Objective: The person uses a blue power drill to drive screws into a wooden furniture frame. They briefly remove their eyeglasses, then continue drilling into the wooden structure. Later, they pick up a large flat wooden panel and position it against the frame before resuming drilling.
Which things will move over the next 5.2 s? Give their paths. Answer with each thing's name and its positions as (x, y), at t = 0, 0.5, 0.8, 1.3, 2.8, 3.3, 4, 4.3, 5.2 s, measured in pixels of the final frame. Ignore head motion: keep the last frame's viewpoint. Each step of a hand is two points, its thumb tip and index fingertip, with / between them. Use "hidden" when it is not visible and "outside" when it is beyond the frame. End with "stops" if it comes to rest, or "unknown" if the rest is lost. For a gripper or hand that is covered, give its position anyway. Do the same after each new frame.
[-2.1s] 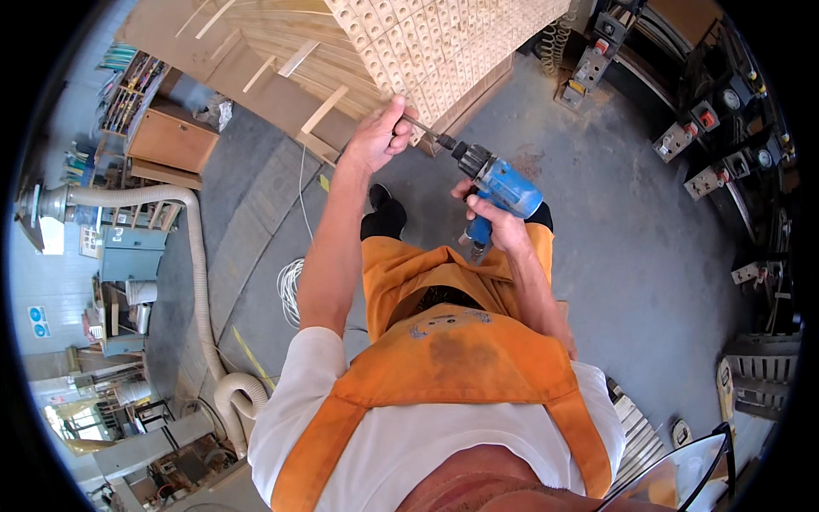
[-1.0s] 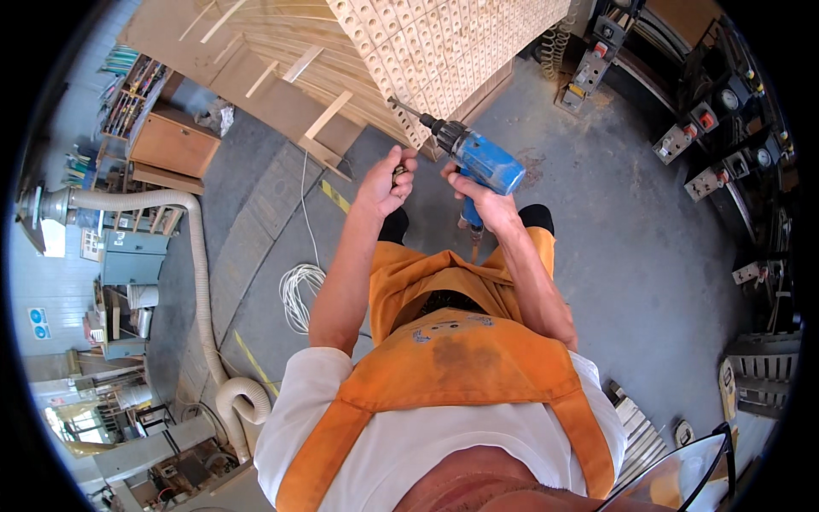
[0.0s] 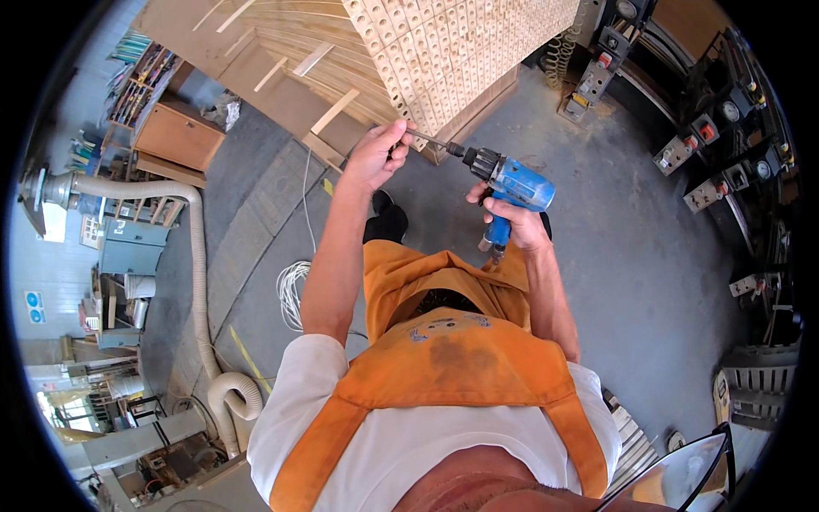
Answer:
blue power drill: (512, 180) (493, 156) (489, 153) (485, 151) (493, 152) (487, 147) (486, 143) (487, 143) (494, 149)
handful of screws: (393, 150) (396, 124) (403, 163) (407, 189) (396, 115) (403, 174) (387, 148) (386, 141) (389, 108)
left hand: (401, 120)/(414, 130) (398, 101)/(413, 99) (418, 143)/(429, 139) (415, 164)/(426, 163) (394, 91)/(408, 89) (408, 155)/(415, 158) (393, 118)/(406, 122) (392, 112)/(403, 109) (390, 78)/(408, 79)
right hand: (486, 205)/(482, 188) (462, 171)/(458, 165) (460, 173)/(457, 165) (458, 169)/(454, 160) (459, 167)/(456, 157) (459, 164)/(456, 154) (459, 164)/(456, 151) (459, 163)/(457, 151) (464, 168)/(462, 155)

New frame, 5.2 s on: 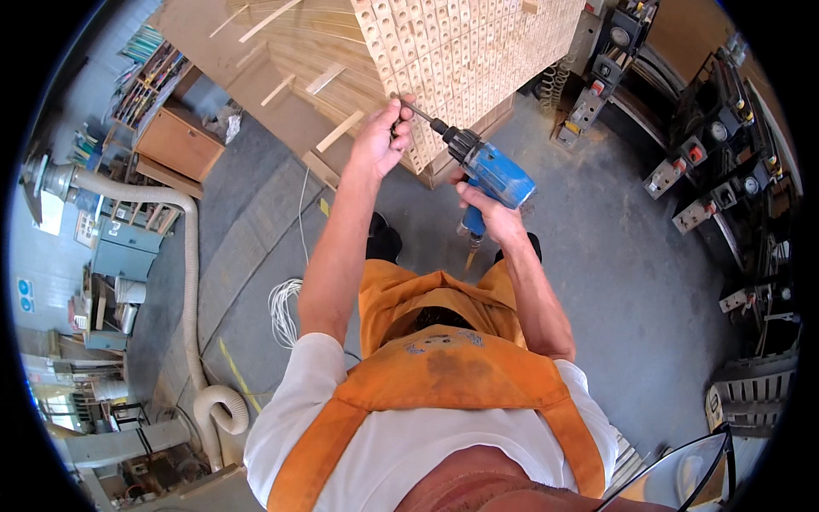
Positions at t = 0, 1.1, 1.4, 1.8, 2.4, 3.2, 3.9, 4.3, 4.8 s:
blue power drill: (490, 170) (483, 161) (491, 155) (508, 180) (497, 157) (489, 149) (510, 168) (519, 179) (504, 144)
handful of screws: (394, 128) (387, 171) (376, 138) (384, 135) (395, 117) (404, 195) (382, 145) (403, 132) (414, 130)
left hand: (397, 100)/(413, 102) (399, 142)/(408, 143) (377, 105)/(390, 106) (384, 108)/(402, 116) (391, 90)/(409, 89) (408, 169)/(421, 177) (385, 113)/(397, 114) (410, 101)/(423, 105) (417, 103)/(429, 109)
right hand: (461, 187)/(460, 176) (455, 178)/(455, 160) (458, 172)/(456, 162) (480, 203)/(475, 184) (464, 174)/(462, 163) (461, 165)/(457, 155) (476, 187)/(474, 169) (490, 196)/(488, 178) (470, 160)/(469, 147)

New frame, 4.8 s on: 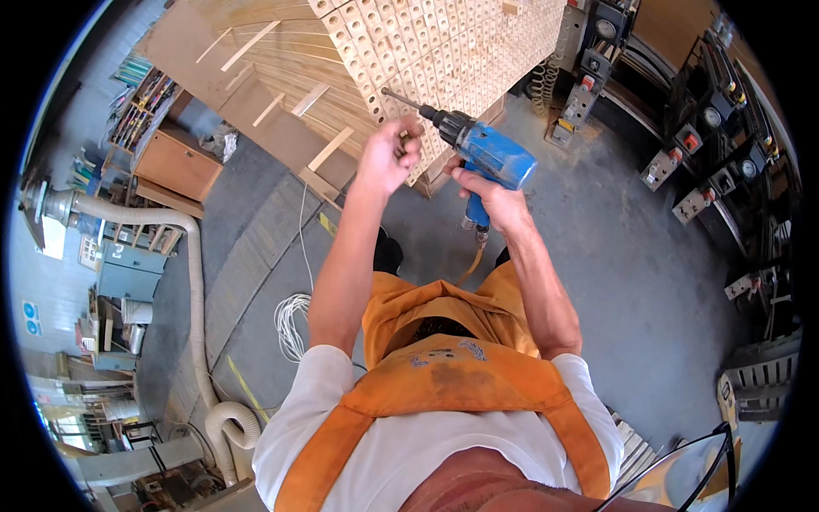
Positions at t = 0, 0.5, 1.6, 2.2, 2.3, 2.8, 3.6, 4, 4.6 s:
blue power drill: (489, 152) (483, 152) (497, 183) (479, 160) (481, 161) (482, 159) (509, 196) (486, 170) (479, 170)
handful of screws: (399, 145) (409, 204) (392, 137) (396, 205) (394, 226) (416, 234) (395, 165) (396, 142) (411, 216)
left hand: (400, 116)/(413, 122) (417, 180)/(431, 181) (394, 109)/(408, 114) (397, 181)/(406, 180) (398, 207)/(406, 206) (423, 207)/(434, 214) (402, 136)/(413, 140) (394, 120)/(405, 121) (422, 193)/(430, 194)
right hand: (456, 172)/(454, 158) (454, 171)/(453, 162) (471, 203)/(468, 190) (452, 180)/(452, 171) (452, 180)/(452, 174) (454, 179)/(452, 163) (486, 216)/(482, 201) (457, 187)/(454, 176) (454, 188)/(450, 179)

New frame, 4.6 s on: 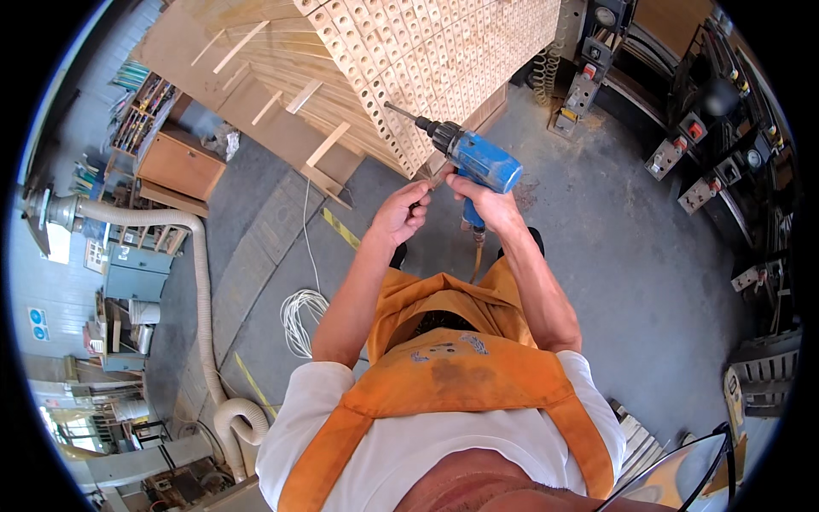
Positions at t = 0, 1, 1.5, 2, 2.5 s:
blue power drill: (477, 160) (502, 194) (480, 169) (477, 166) (509, 189)
handful of screws: (412, 207) (396, 157) (396, 150) (406, 194) (396, 164)
left hand: (423, 184)/(431, 185) (400, 126)/(411, 137) (394, 129)/(408, 129) (408, 169)/(421, 171) (396, 139)/(407, 142)
right hand: (453, 178)/(449, 169) (476, 211)/(472, 197) (454, 187)/(451, 176) (452, 184)/(452, 172) (484, 208)/(479, 198)

